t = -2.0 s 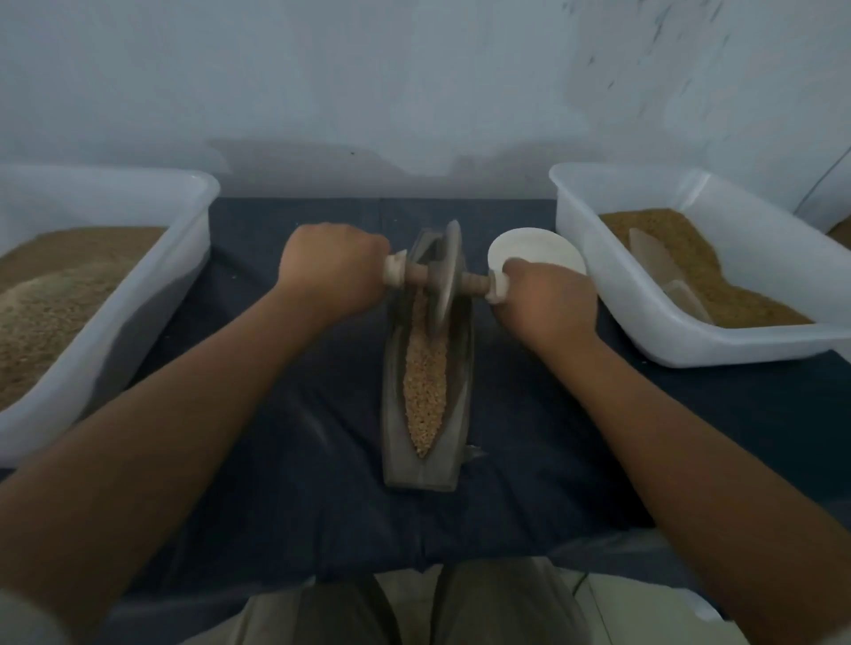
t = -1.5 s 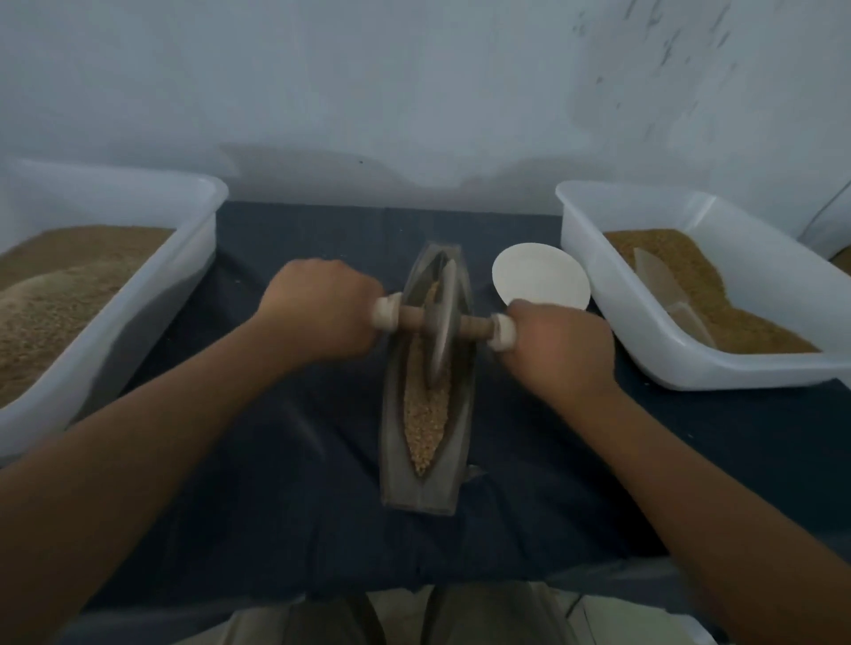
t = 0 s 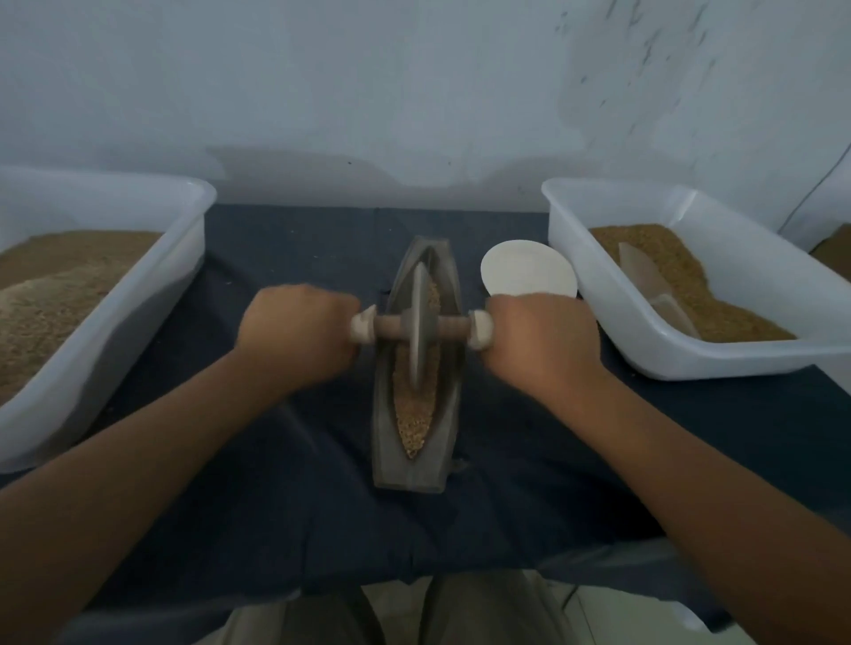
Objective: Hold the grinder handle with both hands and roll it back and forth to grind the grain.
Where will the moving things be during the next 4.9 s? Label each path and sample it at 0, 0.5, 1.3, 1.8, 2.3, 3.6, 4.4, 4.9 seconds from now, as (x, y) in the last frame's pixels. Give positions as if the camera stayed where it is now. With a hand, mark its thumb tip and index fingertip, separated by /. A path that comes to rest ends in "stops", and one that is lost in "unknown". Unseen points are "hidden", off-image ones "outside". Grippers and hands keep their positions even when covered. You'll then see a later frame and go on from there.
metal grinding wheel with white handles: (420, 327) (435, 282) (425, 353) (426, 315) (422, 285) (433, 291) (424, 353) (429, 309)
left hand: (352, 326)/(323, 332) (374, 283)/(355, 286) (351, 352)/(322, 350) (358, 317)/(334, 323) (368, 290)/(346, 298) (374, 288)/(349, 295) (349, 358)/(320, 358) (368, 313)/(342, 321)
right hand: (493, 332)/(509, 338) (481, 283)/(502, 301) (488, 365)/(514, 371) (483, 325)/(508, 330) (485, 290)/(508, 298) (491, 301)/(511, 311) (502, 365)/(528, 369) (497, 320)/(518, 327)

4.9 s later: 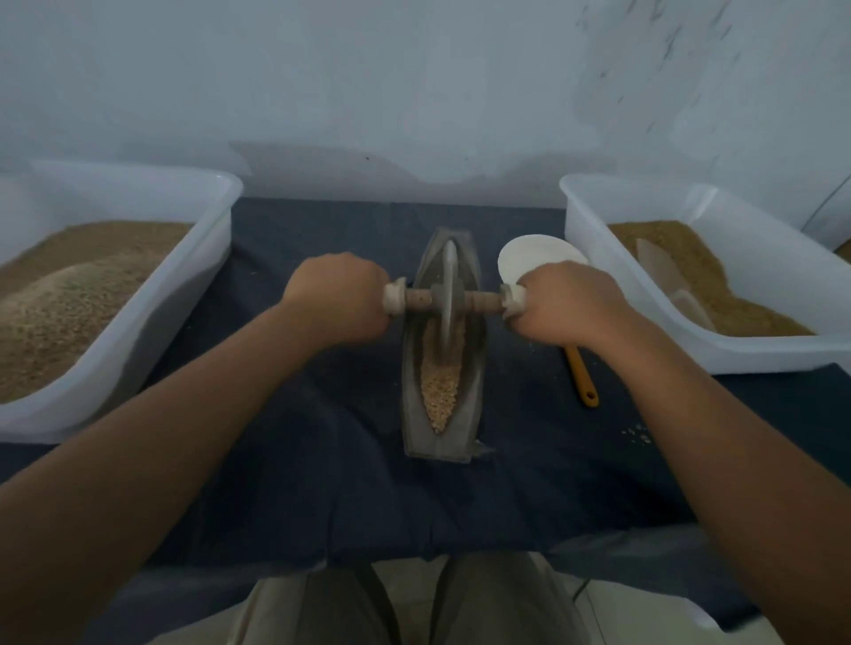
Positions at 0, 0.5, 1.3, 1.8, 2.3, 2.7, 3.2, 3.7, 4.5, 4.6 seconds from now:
metal grinding wheel with white handles: (448, 301) (460, 278) (447, 327) (452, 279) (442, 278) (448, 347) (449, 332) (451, 287) (446, 355) (448, 343)
left hand: (388, 303)/(364, 311) (404, 273)/(380, 274) (375, 335)/(354, 333) (393, 278)/(374, 281) (389, 277)/(364, 285) (359, 349)/(335, 347) (374, 328)/(351, 327) (389, 292)/(372, 290) (354, 367)/(335, 359) (364, 351)/(344, 343)
right hand: (514, 313)/(535, 320) (505, 288)/(523, 302) (520, 354)/(539, 355) (504, 290)/(524, 301) (505, 289)/(529, 300) (524, 376)/(528, 375) (521, 366)/(535, 368) (506, 302)/(526, 312) (520, 377)/(554, 382) (517, 363)/(543, 371)

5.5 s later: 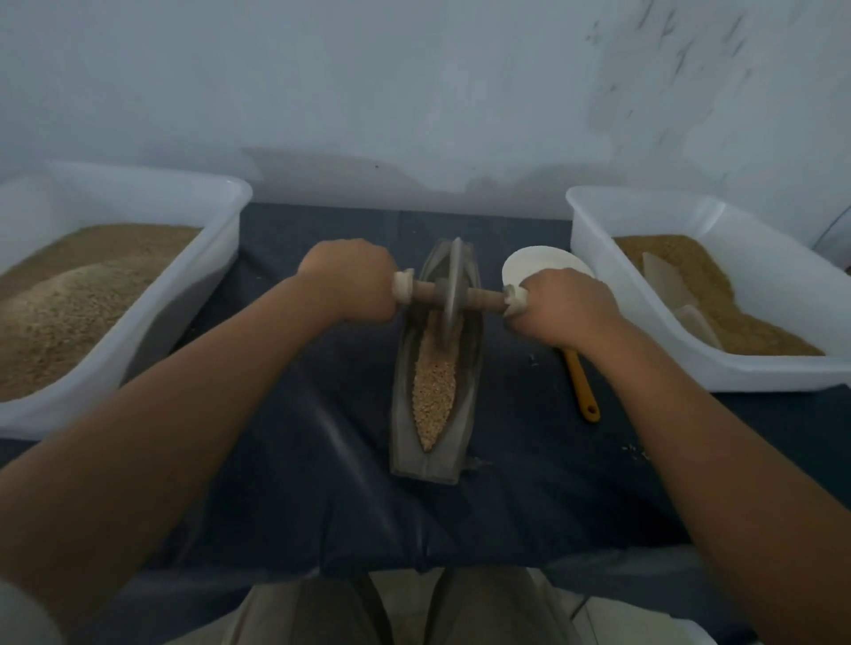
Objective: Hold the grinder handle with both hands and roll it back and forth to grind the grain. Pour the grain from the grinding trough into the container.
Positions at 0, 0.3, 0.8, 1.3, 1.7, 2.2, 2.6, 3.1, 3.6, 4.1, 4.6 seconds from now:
metal grinding wheel with white handles: (453, 295) (439, 361) (449, 356) (443, 305) (443, 307) (443, 357) (439, 328) (437, 285) (433, 317) (436, 328) (317, 267)
left hand: (393, 299)/(374, 297) (356, 366)/(333, 362) (359, 356)/(341, 349) (385, 307)/(363, 311) (383, 306)/(357, 311) (366, 348)/(339, 352) (372, 341)/(350, 336) (396, 281)/(365, 290) (379, 318)/(355, 323) (374, 326)/(350, 332) (323, 320)/(309, 344)
right hand: (508, 311)/(528, 319) (516, 383)/(544, 388) (517, 383)/(540, 389) (501, 314)/(526, 324) (500, 317)/(525, 326) (513, 384)/(537, 391) (506, 348)/(527, 352) (501, 294)/(521, 305) (499, 332)/(520, 337) (500, 360)/(490, 295) (489, 321)/(493, 329)

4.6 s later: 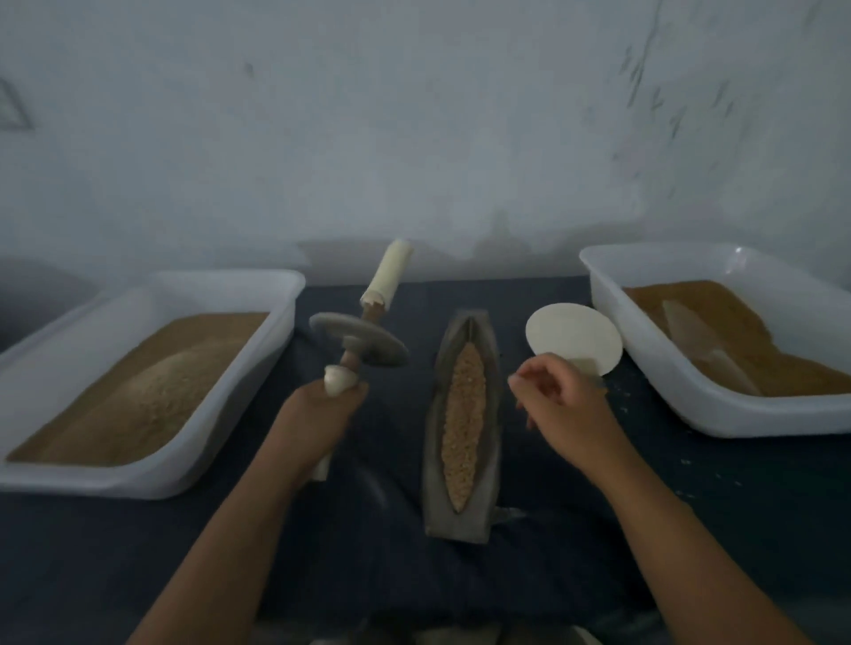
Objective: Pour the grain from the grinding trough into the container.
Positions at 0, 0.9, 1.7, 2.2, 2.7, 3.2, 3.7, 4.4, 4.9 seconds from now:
metal grinding wheel with white handles: (359, 339) (308, 362) stops
boat-shaped metal grinding trough: (464, 423) (471, 426) (392, 420) (13, 277) outside (18, 178) outside (49, 158) (55, 164)
orange-handled brush: (589, 374) (589, 374) (602, 393) (477, 327) (150, 247) (76, 177) (54, 261) (140, 305) (105, 283)
left hand: (366, 384)/(354, 407) (399, 392)/(390, 388) (380, 381)/(405, 374) (14, 272)/(31, 260) outside (25, 183)/(1, 179) outside (54, 179)/(37, 170) (61, 171)/(34, 157)
right hand: (510, 378)/(514, 384) (495, 414)/(484, 432) (602, 402)/(625, 430) (511, 358)/(501, 347) (252, 270)/(229, 262) (164, 205)/(154, 191) (141, 262)/(120, 261) (213, 294)/(184, 298) (185, 284)/(159, 276)

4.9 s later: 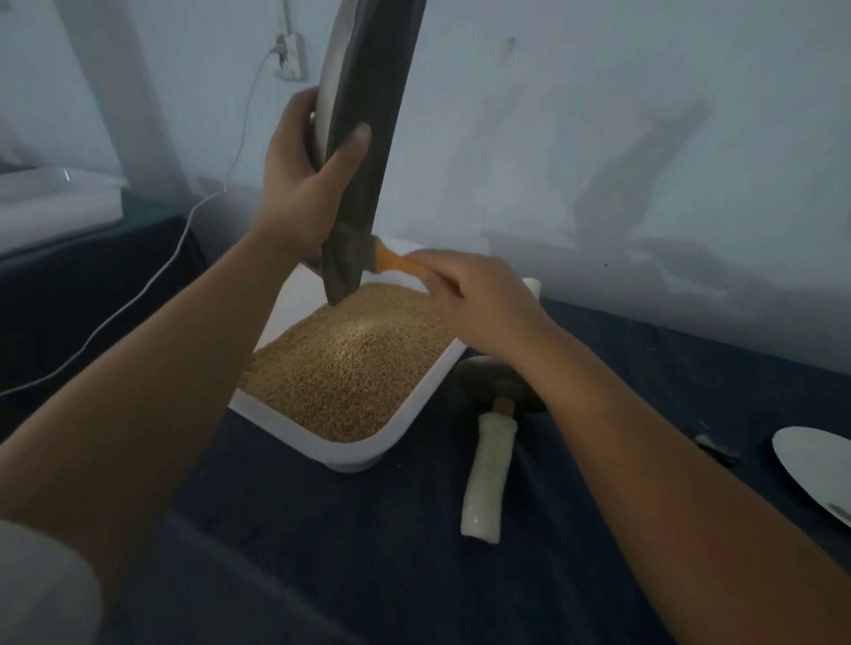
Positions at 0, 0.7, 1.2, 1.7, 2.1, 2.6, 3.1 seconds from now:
boat-shaped metal grinding trough: (366, 120) (363, 108) (510, 250) (710, 443) (738, 519) (702, 528) (700, 521)
orange-handled brush: (392, 261) (392, 291) (783, 194) outside outside (818, 482) outside
right hand: (428, 268)/(404, 252) (424, 293)/(396, 279) (789, 259)/(765, 238) (839, 448)/(807, 434) (780, 515)/(801, 480) (744, 527)/(771, 499) outside

